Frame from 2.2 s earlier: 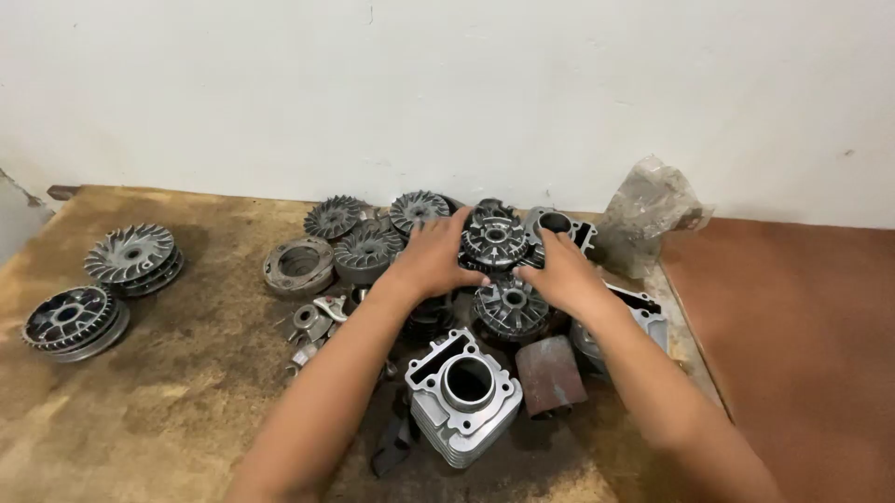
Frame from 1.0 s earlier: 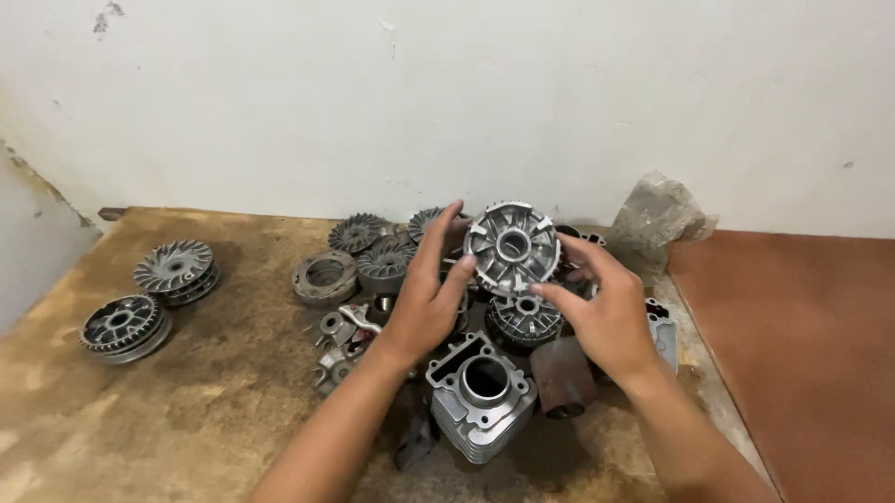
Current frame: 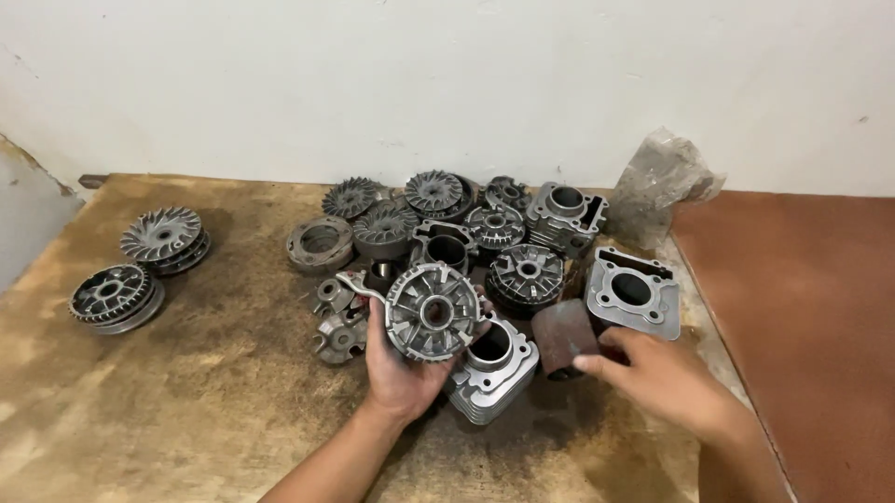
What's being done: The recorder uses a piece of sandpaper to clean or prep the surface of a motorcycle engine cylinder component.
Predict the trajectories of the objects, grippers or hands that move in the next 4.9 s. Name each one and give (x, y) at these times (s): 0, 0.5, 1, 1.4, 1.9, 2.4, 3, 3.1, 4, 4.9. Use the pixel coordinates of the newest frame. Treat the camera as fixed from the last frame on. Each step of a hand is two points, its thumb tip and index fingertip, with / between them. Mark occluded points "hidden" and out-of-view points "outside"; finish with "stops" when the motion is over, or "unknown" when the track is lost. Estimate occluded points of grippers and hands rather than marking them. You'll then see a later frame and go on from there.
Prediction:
round finned metal variator pulley: (434, 313) (469, 326) (479, 360) (473, 362) (476, 369) (471, 365) (465, 352) (466, 352) (477, 360) (472, 356)
roll of sandpaper: (565, 337) (560, 324) (607, 289) (559, 365) (555, 378) (570, 348) (553, 368) (555, 380) (577, 357) (580, 355)
left hand: (374, 297)/(435, 267) (414, 300)/(480, 288) (425, 309)/(506, 309) (424, 316)/(492, 324) (431, 324)/(495, 336) (429, 325)/(485, 312) (420, 324)/(473, 292) (418, 327)/(475, 298) (432, 344)/(479, 300) (426, 340)/(471, 299)
right hand: (585, 363)/(603, 371) (542, 349)/(548, 326) (571, 385)/(549, 363) (525, 432)/(508, 434) (497, 412)/(489, 412) (530, 398)/(507, 395) (494, 437)/(486, 435) (503, 404)/(485, 428) (511, 395)/(500, 402) (503, 400)/(500, 393)

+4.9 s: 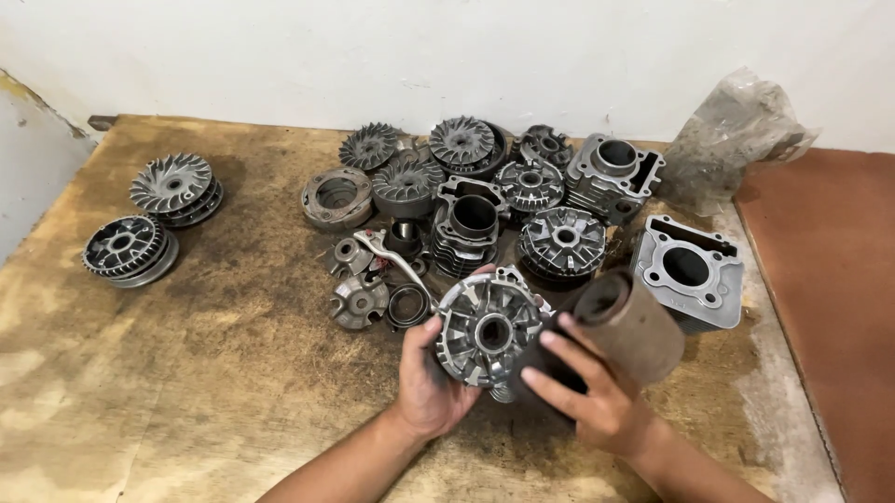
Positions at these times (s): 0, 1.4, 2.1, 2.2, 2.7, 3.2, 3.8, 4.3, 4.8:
roll of sandpaper: (615, 335) (573, 345) (609, 324) (587, 341) (575, 369) (579, 367) (606, 332) (581, 357) (557, 369)
left hand: (440, 316)/(491, 268) (456, 325)/(501, 272) (448, 308)/(504, 271) (442, 310)/(496, 272) (447, 315)/(497, 268) (442, 310)/(495, 273) (442, 307)/(496, 267) (448, 316)/(497, 272) (463, 296)/(518, 263)
right hand: (523, 375)/(521, 370) (527, 398)/(504, 401) (539, 370)/(525, 362) (525, 388)/(507, 390) (514, 417)/(493, 429) (511, 385)/(492, 407) (512, 383)/(510, 378) (490, 426)/(488, 422) (494, 417)/(478, 432)

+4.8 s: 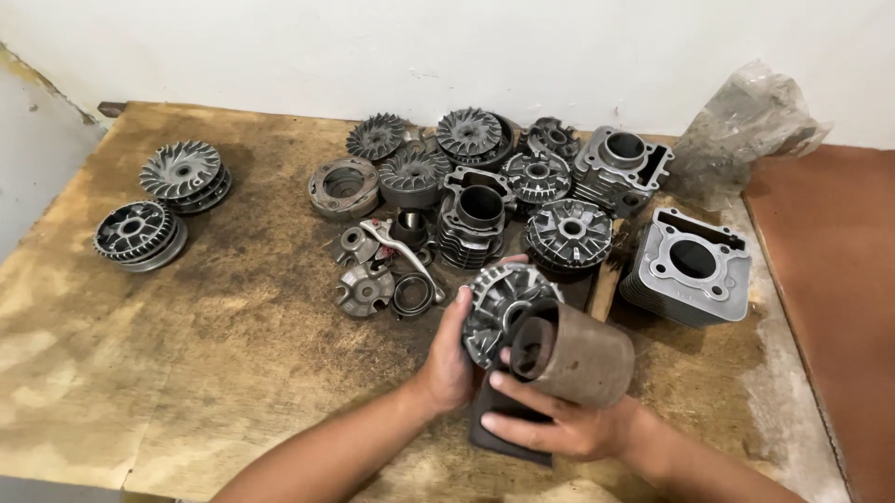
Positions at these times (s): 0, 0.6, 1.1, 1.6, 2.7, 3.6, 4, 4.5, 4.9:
round finned metal variator pulley: (506, 310) (497, 288) (501, 285) (515, 318) (512, 311) (526, 312) (536, 326) (550, 339) (542, 332)
roll of sandpaper: (564, 363) (573, 294) (571, 294) (639, 281) (586, 311) (608, 324) (654, 287) (692, 300) (654, 305)
left hand: (469, 288)/(526, 255) (465, 267)/(527, 240) (473, 269)/(545, 282) (491, 285)/(551, 269) (493, 293)/(558, 289) (512, 304)/(573, 271) (523, 306)/(575, 267) (530, 336)/(582, 269) (509, 321)/(574, 271)
right hand: (498, 410)/(482, 425) (499, 364)/(486, 346) (491, 368)/(473, 366) (540, 336)/(532, 324) (507, 364)/(488, 366) (522, 375)/(503, 378) (542, 331)/(547, 323) (575, 340)/(582, 337) (535, 368)/(539, 358)

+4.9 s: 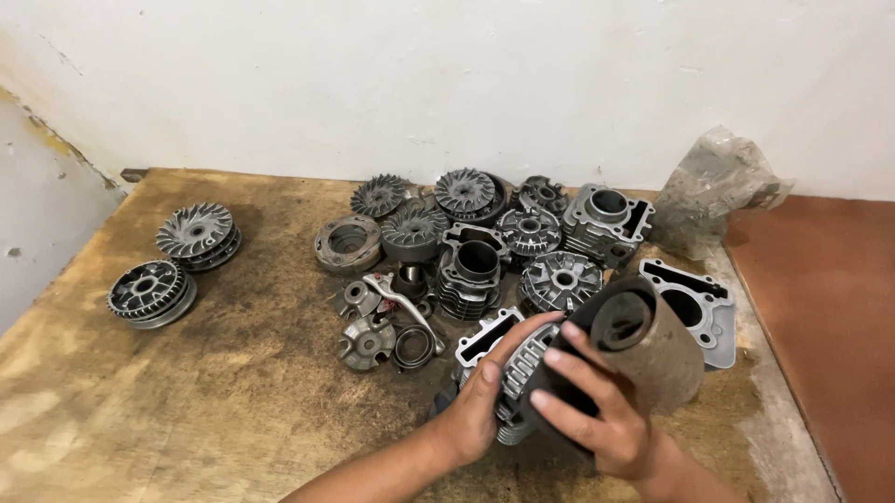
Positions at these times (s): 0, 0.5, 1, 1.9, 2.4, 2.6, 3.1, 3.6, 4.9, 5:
roll of sandpaper: (633, 347) (606, 377) (679, 315) (639, 331) (631, 355) (643, 341) (616, 363) (638, 346) (647, 330) (644, 337)
left hand: (496, 360)/(556, 315) (498, 354)/(555, 313) (495, 351)/(547, 306) (512, 370)/(553, 310) (521, 382)/(561, 316) stops
right hand: (528, 411)/(530, 400) (526, 404)/(498, 429) (588, 359)/(574, 345) (555, 380)/(542, 365) (534, 408)/(528, 397) (527, 398)/(530, 390) (517, 409)/(514, 412) (532, 385)/(535, 384) (549, 390)/(538, 375) (547, 395)/(538, 382)

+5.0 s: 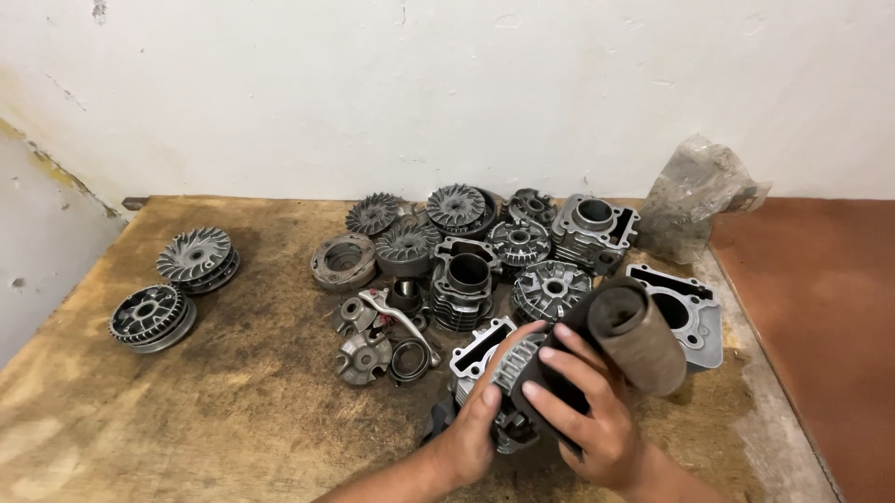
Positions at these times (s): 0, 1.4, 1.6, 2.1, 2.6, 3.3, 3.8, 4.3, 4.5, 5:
roll of sandpaper: (625, 340) (639, 323) (662, 316) (621, 357) (652, 327) (617, 355) (649, 325) (627, 337) (624, 349) (633, 339)
left hand: (498, 386)/(541, 327) (498, 379)/(543, 322) (488, 375)/(538, 317) (514, 416)/(543, 332) (497, 415)/(533, 329) (500, 412)/(541, 332) (511, 416)/(531, 323) (525, 417)/(541, 327) (520, 422)/(537, 330) (521, 426)/(536, 330)
right hand: (535, 402)/(525, 389) (549, 368)/(546, 358) (573, 362)/(566, 344) (520, 420)/(524, 414) (570, 380)/(558, 363) (523, 426)/(515, 418) (563, 378)/(550, 359) (543, 399)/(530, 378) (542, 416)/(527, 394) (549, 392)/(536, 374)

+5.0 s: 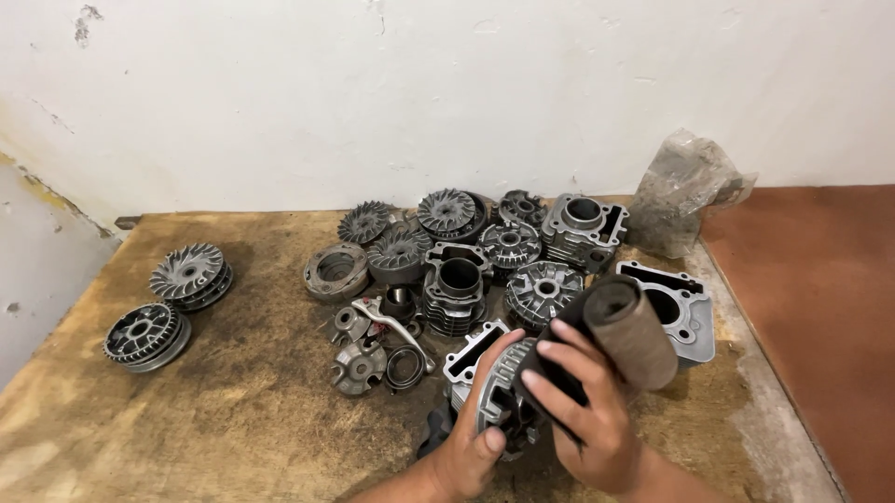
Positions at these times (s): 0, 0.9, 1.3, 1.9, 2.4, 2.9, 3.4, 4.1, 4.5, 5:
round finned metal variator pulley: (505, 391) (505, 392) (507, 393) (508, 396) (499, 380) (450, 381) (433, 398) (433, 396) (429, 387) (422, 387)
roll of sandpaper: (620, 337) (607, 348) (605, 350) (639, 317) (616, 320) (560, 345) (524, 352) (541, 355) (545, 353) (546, 366)
left hand: (503, 430)/(521, 332) (487, 410)/(524, 334) (486, 402)/(527, 335) (450, 372)/(516, 331) (439, 346)/(521, 327) (387, 329)/(474, 327) (388, 342)/(461, 358) (384, 352)/(452, 358) (373, 357)/(437, 343) (370, 365)/(429, 348)
right hand: (539, 393)/(524, 376) (512, 415)/(510, 397) (507, 413)/(508, 399) (554, 369)/(539, 354) (556, 397)/(522, 373) (522, 425)/(492, 418) (502, 433)/(471, 421) (501, 417)/(473, 408) (496, 429)/(472, 412) (482, 431)/(468, 417)

